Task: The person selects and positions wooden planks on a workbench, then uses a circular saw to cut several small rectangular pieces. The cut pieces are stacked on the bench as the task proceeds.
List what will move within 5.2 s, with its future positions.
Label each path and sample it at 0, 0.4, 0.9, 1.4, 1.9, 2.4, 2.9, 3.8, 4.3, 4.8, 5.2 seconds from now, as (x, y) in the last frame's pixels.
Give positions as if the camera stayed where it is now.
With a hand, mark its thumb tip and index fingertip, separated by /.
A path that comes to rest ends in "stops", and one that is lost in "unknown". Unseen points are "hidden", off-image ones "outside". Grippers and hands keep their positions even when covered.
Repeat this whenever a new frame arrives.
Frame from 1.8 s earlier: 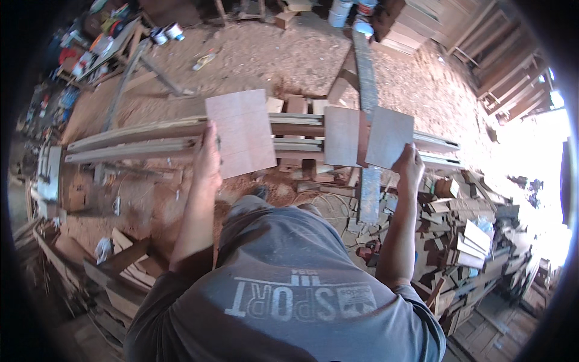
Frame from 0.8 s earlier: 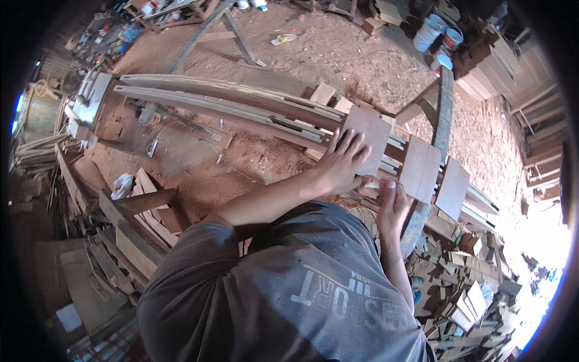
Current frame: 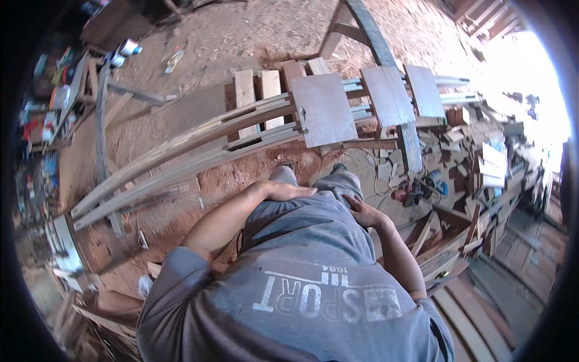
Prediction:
red and silver circular saw: (408, 194) (408, 194) (408, 194) (408, 194) (408, 194) (407, 195) (414, 203) (453, 158) (451, 158) (444, 152) (447, 153)
left hand: (310, 195)/(302, 199) (308, 184)/(301, 197) (380, 189)/(379, 184) (435, 86)/(433, 67) (439, 87)/(425, 57) (434, 74)/(411, 41) (434, 96)/(431, 70) (449, 177)/(451, 164) (432, 189)/(438, 172) (454, 194)/(444, 185) (453, 193)/(442, 185)
right hand: (345, 207)/(347, 195) (342, 220)/(343, 210) (365, 224)/(361, 221) (380, 203)/(375, 205) (401, 180)/(398, 183) (402, 184)/(404, 185) (422, 203)/(422, 203) (420, 161)/(428, 150) (428, 205)/(413, 200) (431, 190)/(427, 195) (429, 188)/(428, 194)

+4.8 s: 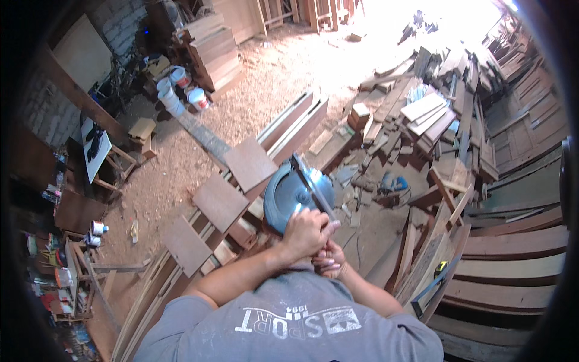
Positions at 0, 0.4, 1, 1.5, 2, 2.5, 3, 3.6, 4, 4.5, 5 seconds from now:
left hand: (336, 226)/(323, 225) (336, 225)/(322, 226) (333, 228)/(314, 230) (338, 224)/(321, 227) (338, 224)/(323, 226) (340, 226)/(325, 227) (331, 235)/(319, 230) (324, 240)/(306, 232) (323, 240)/(301, 229) (328, 244)/(300, 228) (329, 242)/(299, 233)
right hand: (328, 233)/(317, 245) (325, 232)/(317, 244) (310, 242)/(311, 254) (328, 238)/(316, 251) (322, 240)/(316, 248) (327, 235)/(319, 245) (315, 244)/(332, 235) (308, 249)/(320, 238) (306, 249)/(321, 239) (305, 248)/(330, 241) (312, 249)/(330, 242)

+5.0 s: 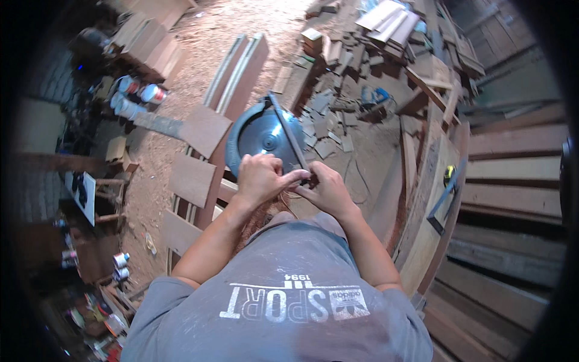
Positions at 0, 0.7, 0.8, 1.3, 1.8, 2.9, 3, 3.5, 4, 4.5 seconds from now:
metal try square: (445, 197) (445, 197) (445, 197) (460, 192) (423, 166) (346, 131) (346, 130) (354, 131) stops
left hand: (307, 178)/(272, 178) (304, 176)/(270, 178) (307, 177)/(275, 180) (310, 185)/(278, 182) (296, 195)/(266, 182) (295, 201)/(261, 187) stops
right hand: (293, 191)/(311, 177) (352, 164)/(365, 156) (413, 169)/(423, 169) (449, 196)/(458, 197) (441, 163)/(414, 157) (345, 138)/(346, 120) (343, 138)/(344, 120) (337, 140)/(338, 124) stops

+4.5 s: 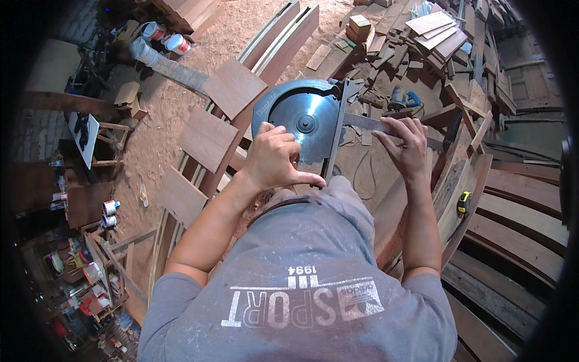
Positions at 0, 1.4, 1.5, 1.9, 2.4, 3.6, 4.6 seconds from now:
metal try square: (398, 129) (395, 134) (394, 134) (392, 134) (392, 135) (453, 198) hidden
left hand: (321, 188)/(285, 165) (307, 187)/(284, 168) (307, 187)/(284, 168) (307, 187)/(289, 167) (310, 186)/(297, 161) (290, 144)/(276, 138) (346, 167)/(338, 159)
right hand: (376, 134)/(384, 120) (375, 138)/(383, 125) (375, 138)/(383, 125) (374, 138)/(382, 125) (374, 138)/(382, 125) (446, 198)/(449, 206) (350, 168)/(341, 174)

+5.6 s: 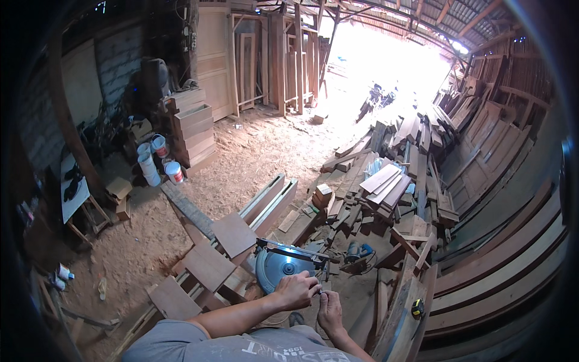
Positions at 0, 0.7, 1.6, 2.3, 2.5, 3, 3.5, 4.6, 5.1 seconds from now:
rectangular wooden panel: (208, 266) (208, 266) (208, 266) (208, 266) (208, 266) (213, 264) (204, 269) (197, 231) (194, 228)
red and silver circular saw: (289, 269) (288, 266) (292, 267) (284, 263) (294, 270) (307, 269) (341, 284) (348, 307) (347, 307)
left hand: (318, 289)/(316, 285) (322, 286)/(315, 286) (325, 283)/(318, 284) (310, 286)/(304, 274) (272, 281)/(266, 272) (202, 253)/(191, 245) (198, 252)/(188, 249) (175, 242)/(183, 242) (183, 243)/(191, 238)
right hand: (325, 294)/(323, 294) (327, 288)/(327, 295) (325, 297)/(322, 303) (287, 303)/(282, 286) (280, 299)/(271, 282) (296, 291)/(292, 275) (338, 282)/(337, 279) (336, 308)/(338, 311) (337, 313)/(338, 316)

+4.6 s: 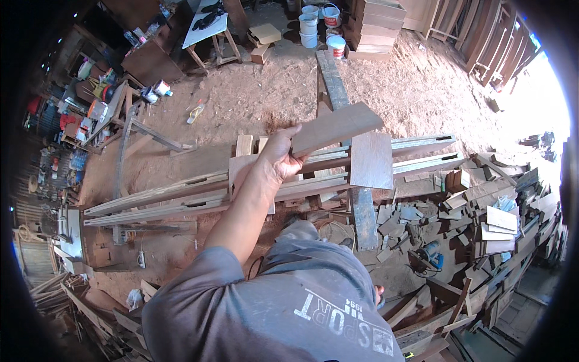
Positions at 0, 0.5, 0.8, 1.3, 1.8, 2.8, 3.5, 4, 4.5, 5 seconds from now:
rectangular wooden panel: (335, 129) (335, 125) (328, 104) (324, 101) (325, 89) (291, 91) (301, 104) (305, 114) (301, 129) (328, 153)
red and silver circular saw: (379, 293) (379, 292) (378, 291) (378, 290) (383, 284) (383, 277) (381, 283) stops
left hand: (299, 124)/(309, 129) (308, 132)/(322, 133) (312, 129)/(323, 126) (321, 132)/(334, 137) (285, 113)/(287, 108) (288, 150)/(278, 107) (286, 163)/(283, 116) (274, 138)/(271, 121) (270, 144)/(266, 126) (316, 177)/(315, 159)
right hand: (372, 285)/(370, 287) (368, 289)/(366, 290) (367, 287)/(365, 289) (369, 283)/(366, 282) (372, 278)/(369, 278) (371, 274)/(374, 275) (370, 278)/(368, 279) (370, 278)/(371, 279) stops

